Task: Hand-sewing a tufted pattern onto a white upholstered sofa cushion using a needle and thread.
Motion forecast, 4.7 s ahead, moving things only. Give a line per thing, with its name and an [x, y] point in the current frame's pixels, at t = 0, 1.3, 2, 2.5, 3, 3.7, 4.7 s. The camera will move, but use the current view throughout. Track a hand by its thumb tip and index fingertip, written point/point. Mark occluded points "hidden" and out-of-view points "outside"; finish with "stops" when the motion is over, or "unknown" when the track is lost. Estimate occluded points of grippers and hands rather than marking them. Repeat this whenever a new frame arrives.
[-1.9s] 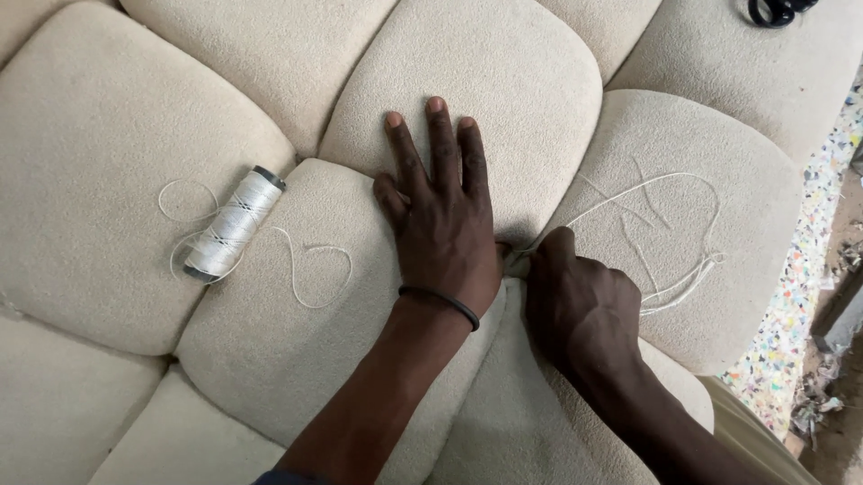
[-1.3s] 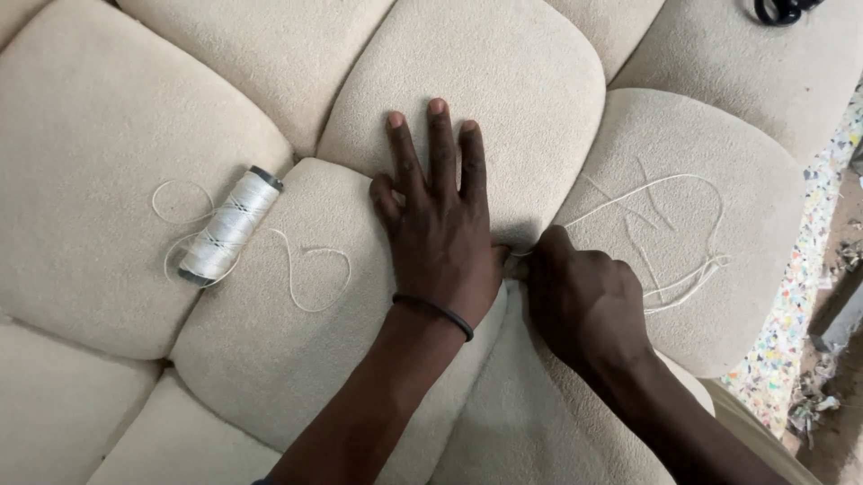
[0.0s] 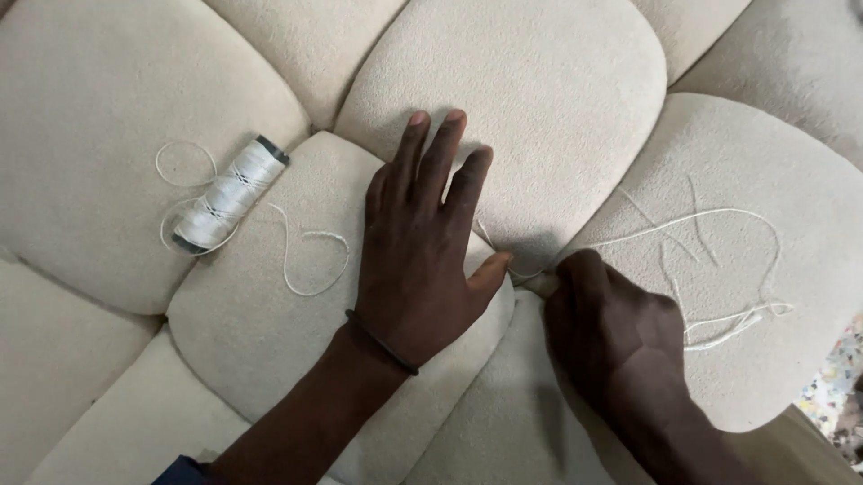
length of white sewing thread: [742, 256] [706, 220] [708, 219] [721, 219] [724, 216] [732, 224] [715, 221]
left hand: [508, 259]/[486, 155] [476, 284]/[358, 264] [472, 286]/[363, 261] [466, 282]/[363, 257] [477, 286]/[362, 257] [484, 300]/[363, 258] [466, 300]/[377, 252]
right hand: [557, 287]/[576, 291] [574, 270]/[571, 249] [573, 277]/[548, 249] [576, 266]/[563, 244] [582, 253]/[574, 238] [586, 265]/[573, 245] [570, 261]/[563, 252]

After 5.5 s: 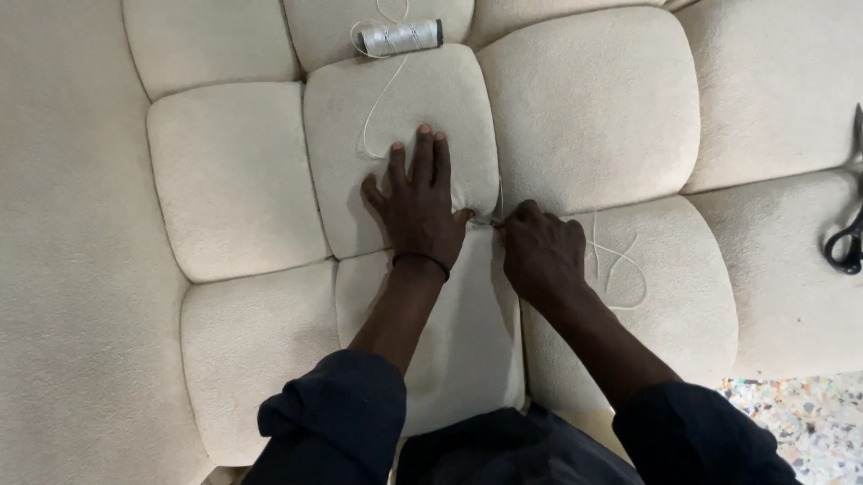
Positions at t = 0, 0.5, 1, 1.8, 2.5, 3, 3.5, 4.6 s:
curved sewing needle: [487, 222] hidden hidden hidden hidden [607, 186] [557, 199] [511, 228]
length of white sewing thread: [623, 269] [623, 270] [622, 272] [587, 272] [678, 277] [572, 291] [541, 268] [621, 261]
left hand: [465, 211]/[440, 135] [471, 229]/[484, 226] [480, 224]/[478, 227] [495, 206]/[486, 214] [539, 305]/[522, 316] [525, 331]/[502, 359] [496, 267]/[487, 243] [506, 268]/[484, 264]
right hand: [513, 235]/[516, 238] [515, 237]/[518, 234] [509, 231]/[514, 230] [472, 230]/[485, 225] [849, 234]/[850, 231] [636, 194]/[618, 183] [576, 202]/[578, 199] [535, 230]/[547, 236]

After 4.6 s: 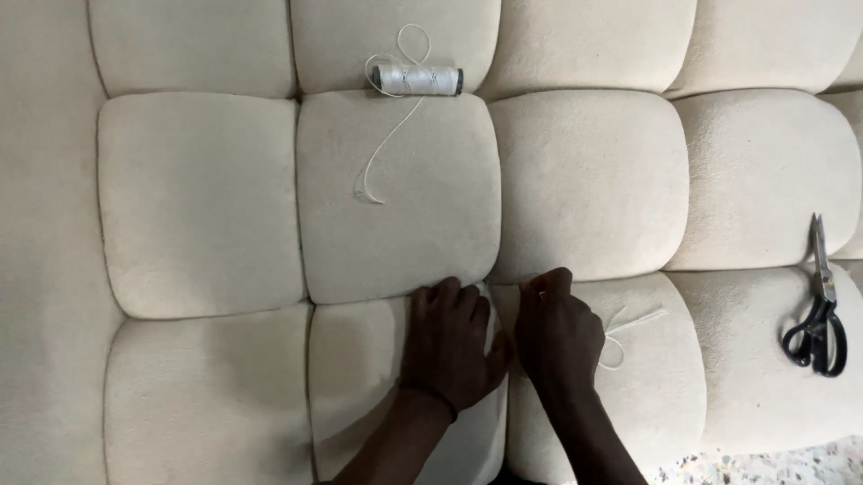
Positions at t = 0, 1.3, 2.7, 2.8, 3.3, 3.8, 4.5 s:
length of white sewing thread: [620, 333] [609, 325] [615, 311] [628, 304] [547, 354] [607, 295] [608, 301]
left hand: [510, 332]/[484, 321] [503, 333]/[492, 302] [507, 327]/[487, 320] [508, 329]/[484, 319] [509, 323]/[485, 314] [500, 319]/[492, 302] [488, 315]/[479, 308]
right hand: [536, 290]/[545, 296] [511, 284]/[527, 288] [528, 282]/[530, 283] [547, 284]/[549, 292] [529, 306]/[533, 308] [514, 295]/[523, 303] [490, 304]/[509, 302]

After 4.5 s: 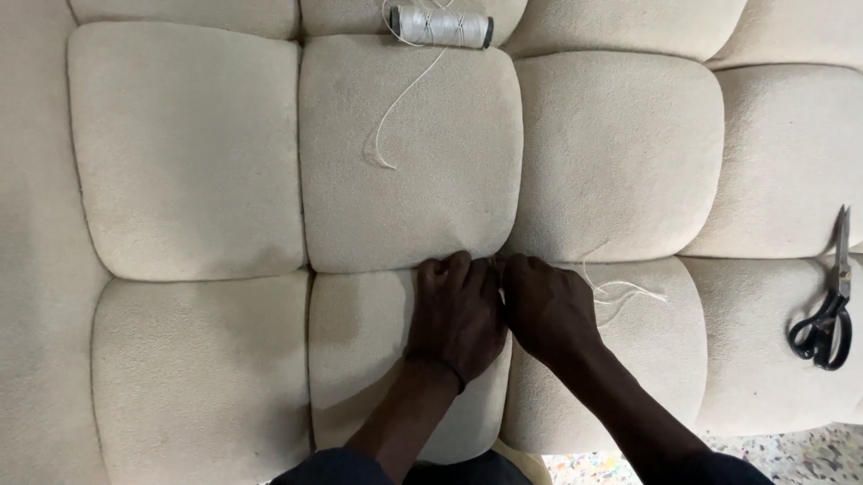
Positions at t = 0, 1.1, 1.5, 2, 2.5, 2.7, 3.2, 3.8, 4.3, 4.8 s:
length of white sewing thread: [620, 294] [623, 301] [615, 300] [612, 300] [608, 299] [604, 295] [609, 299] [601, 297] [610, 296] [601, 291]
left hand: [496, 301]/[486, 293] [504, 298]/[493, 288] [502, 294]/[497, 286] [492, 250]/[488, 212] [490, 248]/[496, 237] [489, 251]/[496, 232] [493, 244]/[490, 222] [490, 238]/[491, 214] [501, 236]/[496, 218] [507, 227]/[509, 226]
right hand: [497, 288]/[517, 287] [516, 288]/[514, 292] [511, 294]/[518, 297] [511, 295]/[511, 298] [511, 295]/[517, 290] [499, 298]/[505, 289] [510, 306]/[508, 293] [514, 296]/[503, 282] [518, 305]/[510, 289] [506, 277]/[513, 256]

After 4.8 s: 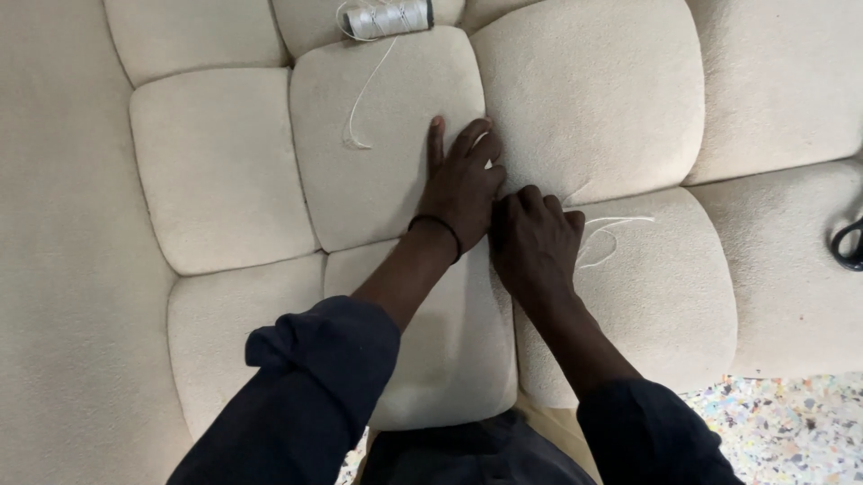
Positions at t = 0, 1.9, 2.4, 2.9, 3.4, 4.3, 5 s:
curved sewing needle: hidden hidden [546, 252] [489, 229] [488, 245] [488, 272] [485, 273]
length of white sewing thread: [603, 233] [639, 131] [581, 170] [581, 167] [562, 170] [554, 168] [558, 177]
left hand: [494, 186]/[498, 185] [544, 90]/[508, 103] [530, 63]/[503, 84] [536, 67]/[504, 86] [528, 59]/[495, 80] [524, 52]/[495, 72] [517, 53]/[488, 64]
right hand: [506, 235]/[509, 215] [846, 154]/[842, 166] [557, 260]/[550, 247] [495, 232]/[498, 231] [488, 290]/[492, 265] [503, 267]/[499, 255] [497, 273]/[497, 265]

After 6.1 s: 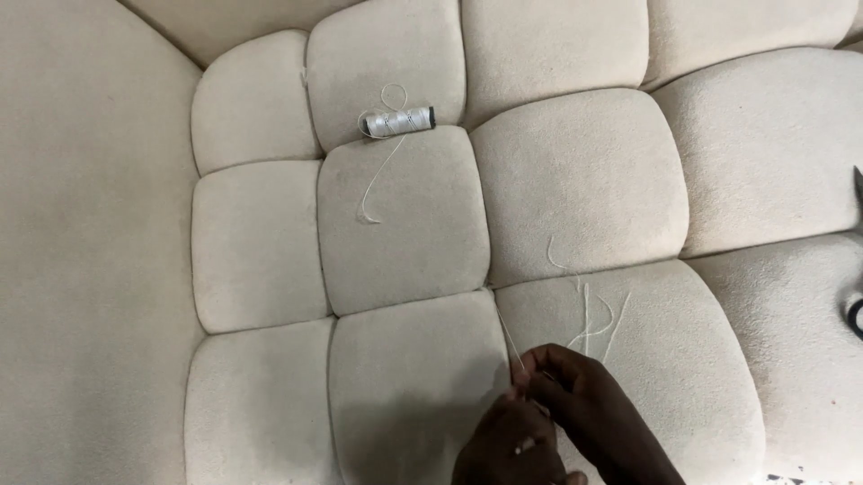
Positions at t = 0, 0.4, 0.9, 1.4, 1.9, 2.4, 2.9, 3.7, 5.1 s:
curved sewing needle: hidden hidden [545, 290] [489, 286] hidden hidden hidden hidden hidden
length of white sewing thread: [519, 357] [528, 350] [496, 330] [472, 348] [467, 338] [471, 335] [470, 336] [473, 335] [473, 327]
left hand: [552, 442]/[537, 432] [482, 288]/[491, 309] [468, 284]/[453, 281] [461, 275]/[454, 280] [460, 269]/[455, 280] [456, 267]/[450, 278] [459, 272]/[444, 283] [463, 271]/[452, 281] [450, 265]/[436, 273]
right hand: [517, 372]/[520, 381] [481, 383]/[482, 386] [555, 298]/[559, 300] [511, 294]/[521, 297] [514, 294]/[519, 296] [510, 295]/[522, 297] [507, 305]/[520, 295] [511, 301]/[514, 283] [506, 297]/[527, 288]

